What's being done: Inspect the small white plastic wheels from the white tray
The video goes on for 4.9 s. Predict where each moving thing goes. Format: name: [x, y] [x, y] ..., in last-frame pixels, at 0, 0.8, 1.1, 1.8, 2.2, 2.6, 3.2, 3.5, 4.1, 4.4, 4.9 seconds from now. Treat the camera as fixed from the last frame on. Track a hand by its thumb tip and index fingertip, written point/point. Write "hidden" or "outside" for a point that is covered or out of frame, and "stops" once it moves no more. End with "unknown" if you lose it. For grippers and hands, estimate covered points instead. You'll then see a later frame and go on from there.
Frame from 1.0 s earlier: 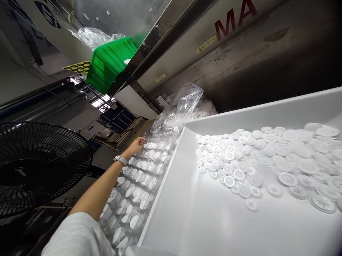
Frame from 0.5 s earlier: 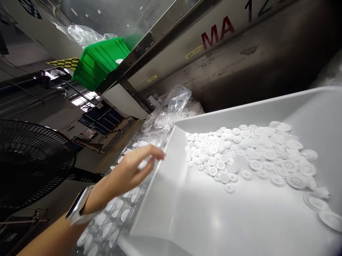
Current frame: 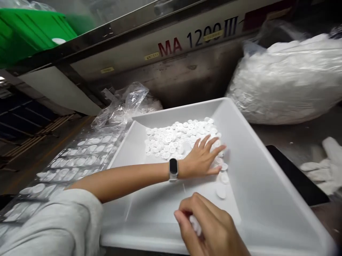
handful of white plastic wheels: hidden [193, 136] [158, 171] [185, 199] [186, 200] [188, 201] [190, 198] [188, 198] [187, 200] [183, 198] [184, 200]
white spoked plastic wheel: [196, 225] [199, 223] [207, 222] [217, 202] [207, 189] [205, 179] [212, 166] [202, 169] [201, 178] [199, 178] [202, 179]
left hand: [222, 169]/[226, 151] [201, 128]/[200, 129] [162, 157]/[165, 154] [182, 181]/[188, 164] [181, 183]/[190, 162] [183, 181]/[191, 163] [183, 178]/[194, 164] [180, 180]/[193, 164] [180, 183]/[195, 164] [183, 179]/[191, 160] [182, 182]/[192, 163]
right hand: [183, 209]/[181, 223] [187, 210]/[186, 224] [190, 211]/[181, 215] [204, 202]/[196, 197] [192, 185]/[183, 167] [189, 183]/[192, 180] [198, 164]/[197, 158] [205, 173]/[194, 154] [204, 174]/[198, 155] [204, 189]/[202, 160] [205, 189]/[201, 166]

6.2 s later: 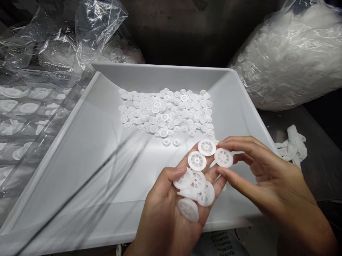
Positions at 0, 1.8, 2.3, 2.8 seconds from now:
left hand: [193, 162]/[206, 138] [188, 165]/[206, 142] stops

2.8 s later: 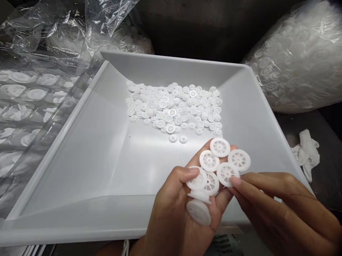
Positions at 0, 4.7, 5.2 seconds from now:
handful of white plastic wheels: [207, 181] [212, 188] [209, 184]
white spoked plastic wheel: [239, 161] [242, 167] [234, 160]
left hand: [200, 165]/[224, 140] [191, 168]/[225, 140] [191, 161]/[214, 135]

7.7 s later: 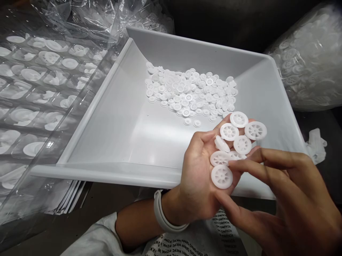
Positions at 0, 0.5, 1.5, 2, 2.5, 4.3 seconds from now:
handful of white plastic wheels: [229, 149] [228, 149] [226, 149] [227, 150] [225, 150] [244, 154]
left hand: [216, 129]/[244, 110] [216, 131]/[245, 110] [213, 130]/[243, 109] [212, 129]/[238, 112] [212, 127]/[236, 111] [239, 143]/[255, 85]
right hand: [227, 185]/[236, 170] [231, 157]/[233, 159] [233, 162]/[230, 158] unknown

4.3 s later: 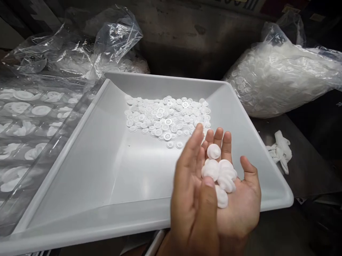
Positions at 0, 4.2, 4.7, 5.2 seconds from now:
handful of white plastic wheels: [219, 176] hidden [199, 183] [201, 193]

